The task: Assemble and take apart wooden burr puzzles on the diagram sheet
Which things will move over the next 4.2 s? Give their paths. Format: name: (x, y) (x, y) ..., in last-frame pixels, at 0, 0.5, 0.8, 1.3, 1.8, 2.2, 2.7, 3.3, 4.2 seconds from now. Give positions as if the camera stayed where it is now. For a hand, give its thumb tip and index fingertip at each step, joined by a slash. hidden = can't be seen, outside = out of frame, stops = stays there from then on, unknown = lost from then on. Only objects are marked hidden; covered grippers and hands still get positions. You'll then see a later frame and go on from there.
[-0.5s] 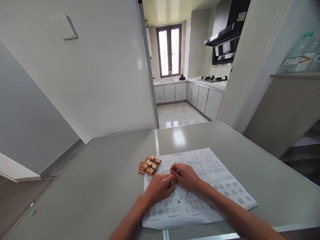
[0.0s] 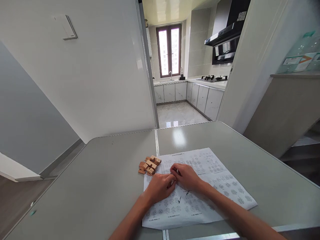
dark notched wooden slat: (142, 171) (142, 171) (142, 171) (142, 171) (142, 171) (142, 171) (142, 171) (142, 171) (148, 177)
light notched wooden block: (156, 160) (156, 160) (156, 160) (156, 160) (157, 161) (160, 163) (167, 164) (171, 159) (168, 159)
light notched wooden block: (152, 165) (152, 165) (152, 165) (153, 165) (155, 166) (159, 167) (163, 167) (168, 161) (164, 160)
left hand: (173, 183)/(173, 186) (172, 183)/(173, 185) (172, 184)/(174, 187) (164, 167)/(165, 165) (160, 165)/(156, 156) (161, 167)/(160, 158) (167, 171)/(167, 159) (173, 165)/(174, 155) (150, 179)/(149, 162)
right hand: (173, 170)/(173, 175) (173, 170)/(172, 175) (173, 171)/(172, 175) (173, 170)/(172, 175) (173, 170)/(172, 175) (173, 170)/(172, 175) (173, 167)/(173, 170) (175, 165)/(174, 164) (175, 171)/(169, 161)

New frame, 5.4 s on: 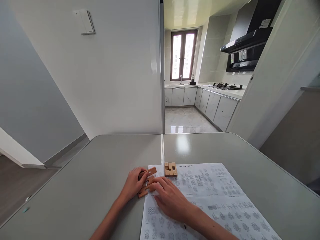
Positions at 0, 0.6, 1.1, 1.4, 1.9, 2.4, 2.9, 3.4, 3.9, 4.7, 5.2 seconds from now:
dark slotted wooden slat: (149, 173) (148, 171) (149, 172) (153, 168) (159, 166) (162, 166) (169, 171) (173, 173) (177, 177) (179, 181) (179, 182)
dark notched wooden slat: (143, 193) (146, 202) (168, 203) (173, 198) (175, 199) (174, 194) (181, 178) (181, 180) (179, 180) (176, 177) (177, 177)
dark notched wooden slat: (147, 185) (147, 194) (168, 194) (173, 189) (173, 187) (174, 188) (174, 188) (174, 188) hidden hidden hidden
left hand: (149, 171)/(148, 175) (149, 171)/(148, 174) (149, 172)/(149, 175) (152, 169)/(152, 172) (158, 167)/(160, 170) (159, 168)/(164, 170) (167, 179)/(171, 169) (172, 186)/(174, 169) (175, 193)/(180, 175) (176, 193)/(183, 177) (175, 191)/(179, 184)
right hand: (160, 196)/(149, 192) (156, 206)/(149, 195) (179, 206)/(173, 195) (184, 200)/(180, 196) (186, 202)/(182, 197) (179, 197)/(181, 200) (181, 182)/(187, 191) (181, 186)/(188, 194) (181, 187)/(186, 194) (180, 187)/(181, 195) (179, 188)/(178, 192)

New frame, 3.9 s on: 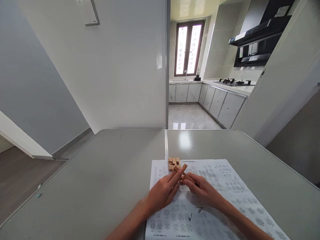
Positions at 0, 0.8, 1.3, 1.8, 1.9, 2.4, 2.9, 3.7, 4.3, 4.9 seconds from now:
dark slotted wooden slat: (182, 171) (183, 174) (183, 175) (189, 166) (188, 166) (190, 165) (190, 165) (183, 175) (187, 182) (184, 180)
dark notched wooden slat: (183, 173) (180, 171) (181, 171) (188, 164) (188, 163) (189, 163) (188, 163) (182, 171) (182, 177) (181, 176)
dark notched wooden slat: hidden hidden hidden (178, 181) (178, 180) (178, 178) (179, 169) (184, 179) (181, 185) (179, 184)
left hand: (179, 186)/(185, 168) (180, 186)/(187, 171) (178, 184)/(183, 177) (177, 182)/(175, 176) (178, 184)/(174, 179) (175, 177)/(174, 181) (172, 170)/(177, 172) (175, 175)/(180, 176) (179, 178)/(179, 184) (176, 174)/(177, 179)
right hand: (185, 180)/(190, 188) (184, 180)/(185, 188) (183, 181)/(182, 185) (191, 169)/(187, 174) (190, 170)/(186, 175) (192, 169)/(188, 173) (191, 169)/(192, 178) (186, 182)/(184, 188) (186, 191)/(185, 201) (183, 192)/(182, 201)

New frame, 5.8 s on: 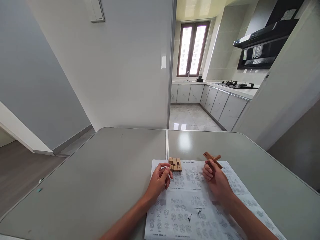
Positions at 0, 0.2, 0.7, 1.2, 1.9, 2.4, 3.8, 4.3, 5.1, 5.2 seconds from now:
light notched wooden block: (179, 165) (179, 165) (179, 165) (179, 165) (178, 164) (178, 166) (179, 167) (180, 167) (186, 174) (187, 174)
light notched wooden block: (175, 165) (175, 165) (175, 165) (175, 165) (174, 163) (174, 164) (175, 165) (175, 167) (179, 179) (179, 179)
light notched wooden block: (171, 164) (171, 164) (171, 164) (171, 164) (170, 162) (170, 163) (171, 165) (172, 167) (173, 181) (173, 181)
left hand: (170, 167)/(171, 168) (170, 167)/(170, 168) (171, 167)/(170, 168) (170, 170)/(172, 172) (178, 185)/(183, 170) (177, 186)/(183, 170) (178, 190)/(185, 173) (179, 191)/(186, 178) (178, 190)/(180, 172) (177, 191)/(180, 171)
right hand: (208, 159)/(207, 164) (210, 159)/(210, 164) (209, 158)/(207, 164) (200, 162)/(203, 167) (192, 167)/(195, 175) (187, 171)/(191, 180) (184, 175)/(184, 178) (186, 176)/(182, 170) (188, 177)/(187, 176) (189, 177)/(187, 173)

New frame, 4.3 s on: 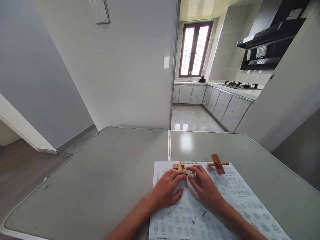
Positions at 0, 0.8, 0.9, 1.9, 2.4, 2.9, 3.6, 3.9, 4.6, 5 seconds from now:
light notched wooden block: (184, 167) (190, 175) (190, 174) (190, 178) (189, 178) (187, 181) (185, 181) (185, 181) (183, 181) (180, 176)
light notched wooden block: (179, 167) (183, 179) (183, 179) (181, 179) (181, 180) (180, 182) (181, 182) (181, 183) (183, 187) (183, 182)
light notched wooden block: (175, 167) (176, 181) (176, 181) hidden hidden hidden hidden hidden hidden hidden
left hand: (182, 191)/(189, 178) (181, 190)/(183, 172) (180, 191)/(183, 171) (185, 191)/(181, 171) (186, 192)/(183, 171) (187, 196)/(185, 174) (188, 195)/(187, 174) (188, 196)/(186, 174) (187, 196)/(189, 178) (188, 192)/(183, 170)
right hand: (189, 176)/(186, 170) (191, 178)/(191, 176) (192, 177)/(190, 174) (189, 180)/(182, 175) (189, 178)/(186, 183) (186, 181)/(187, 180) (186, 183)/(185, 179) (186, 183)/(186, 183) (187, 178)/(188, 187) (190, 175)/(185, 176)

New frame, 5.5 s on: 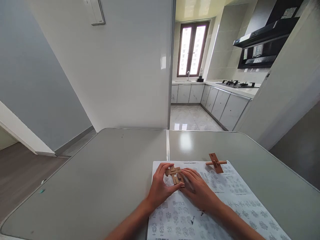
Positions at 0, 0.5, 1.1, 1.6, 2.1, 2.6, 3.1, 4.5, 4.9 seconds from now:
light notched wooden block: (173, 171) (172, 169) (173, 170) (173, 170) (173, 170) (174, 171) (174, 170) (180, 182) (181, 182)
light notched wooden block: (174, 177) (173, 174) (174, 175) (174, 176) (174, 176) (175, 177) (175, 176) (179, 188) (180, 188)
light notched wooden block: (181, 179) (186, 176) (192, 178) (188, 178) (190, 177) (192, 180) (186, 178) (185, 183) (186, 183)
left hand: (183, 184)/(175, 166) (181, 181)/(173, 165) (183, 182)/(174, 165) (182, 182)/(174, 165) (183, 183)/(175, 165) (184, 185)/(175, 166) (183, 184)/(175, 166) (186, 192)/(186, 175) (186, 191)/(187, 175)
right hand: (181, 187)/(178, 173) (185, 182)/(185, 168) (193, 168)/(191, 187) (189, 174)/(181, 173) (190, 172)/(182, 174) (192, 171)/(192, 184) (188, 179)/(180, 172) (183, 188)/(178, 180) (181, 189)/(179, 180)

